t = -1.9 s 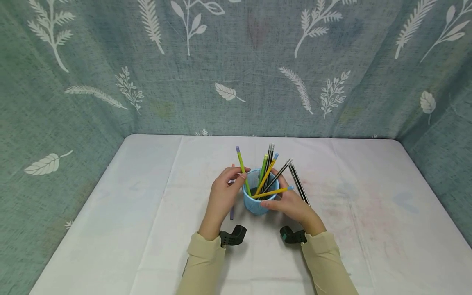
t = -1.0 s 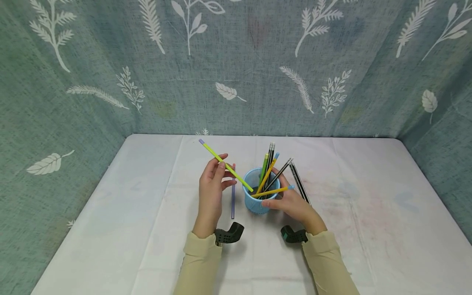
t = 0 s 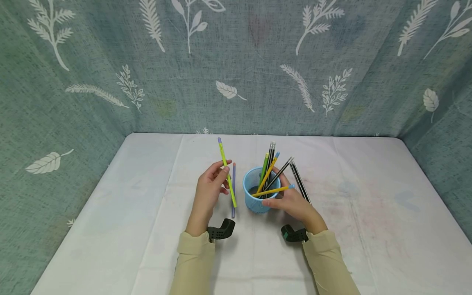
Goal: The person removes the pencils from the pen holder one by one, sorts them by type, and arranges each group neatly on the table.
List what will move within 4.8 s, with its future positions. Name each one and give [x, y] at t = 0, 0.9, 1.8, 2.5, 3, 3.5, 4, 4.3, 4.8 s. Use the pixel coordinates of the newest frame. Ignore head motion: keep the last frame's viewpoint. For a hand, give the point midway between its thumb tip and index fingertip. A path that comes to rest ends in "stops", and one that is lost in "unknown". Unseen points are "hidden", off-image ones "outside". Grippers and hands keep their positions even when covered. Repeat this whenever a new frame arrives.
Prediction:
lime green pencil with purple eraser: [227, 172] [225, 180] [226, 186] [226, 190] [228, 191] [236, 183] stops
left hand: [221, 164] [217, 175] [218, 182] [220, 181] [224, 177] [228, 172] [238, 171] [248, 177] [251, 182]

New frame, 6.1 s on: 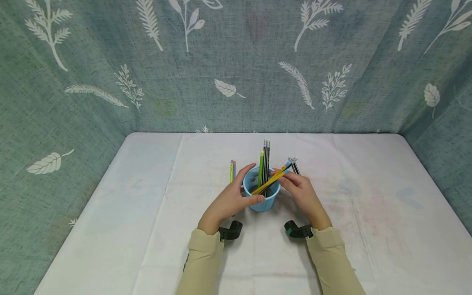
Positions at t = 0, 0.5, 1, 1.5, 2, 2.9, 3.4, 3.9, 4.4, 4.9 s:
black striped pencil: [279, 176] [285, 171] [293, 171] [302, 170] [316, 169] [332, 169] [329, 176] [317, 178] [316, 179] [315, 183]
right hand: [266, 176] [273, 170] [286, 166] [297, 164] [311, 162] [323, 157] [316, 164] [308, 169] [304, 172] [305, 175]

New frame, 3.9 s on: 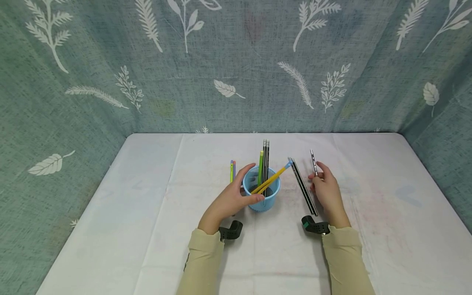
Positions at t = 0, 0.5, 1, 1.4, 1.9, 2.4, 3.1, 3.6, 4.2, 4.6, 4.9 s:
black striped pencil: [316, 176] [316, 178] [315, 181] [313, 184] stops
left hand: [250, 180] [250, 180] [250, 179] [250, 180] [250, 179] [250, 180] [250, 179] [250, 177] [250, 177] [249, 175] [246, 168]
right hand: [307, 168] [304, 171] [305, 174] [304, 174] [303, 168] [291, 167] [270, 175] [263, 178] [257, 179] stops

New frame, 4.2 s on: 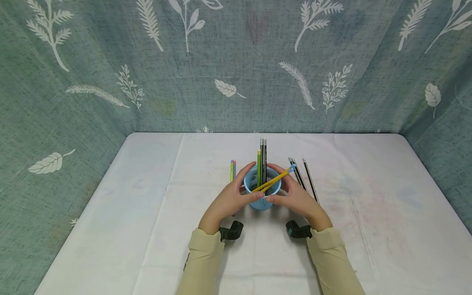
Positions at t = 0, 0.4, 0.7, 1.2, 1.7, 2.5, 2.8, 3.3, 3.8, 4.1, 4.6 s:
yellow pencil with blue eraser: [275, 180] [275, 180] [275, 180] [275, 180] [275, 180] [274, 190] [272, 192] [262, 188] [256, 183] [254, 179] [254, 175]
left hand: [250, 177] [250, 175] [247, 169] [241, 167] [256, 177] [265, 189] [264, 192] [259, 189] [252, 182] [251, 178] [251, 174]

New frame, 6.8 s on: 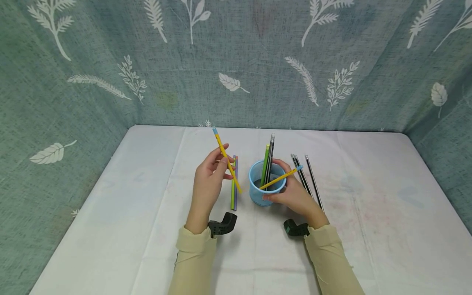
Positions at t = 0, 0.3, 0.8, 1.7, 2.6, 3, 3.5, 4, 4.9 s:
yellow pencil with blue eraser: [228, 161] [228, 165] [226, 175] [227, 177] [228, 184] [231, 181] stops
left hand: [219, 151] [221, 156] [219, 162] [218, 169] [220, 173] [219, 171] [232, 169] [246, 174] [253, 177]
right hand: [258, 177] [258, 177] [258, 178] [258, 177] [258, 178] [257, 178] [258, 178] [260, 178] [266, 168]

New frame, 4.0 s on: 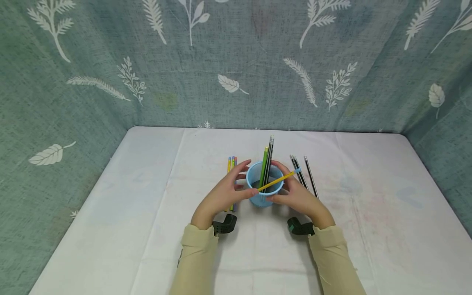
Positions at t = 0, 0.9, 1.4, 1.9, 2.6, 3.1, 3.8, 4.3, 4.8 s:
black striped pencil: [269, 165] [269, 165] [269, 165] [271, 166] [281, 168] [288, 164] [309, 159] [332, 157] [338, 160]
left hand: [246, 174] [253, 177] [257, 178] stops
right hand: [259, 178] [266, 168] [261, 167] [260, 166] [267, 169] [274, 165] [301, 156] [323, 153] [331, 154]

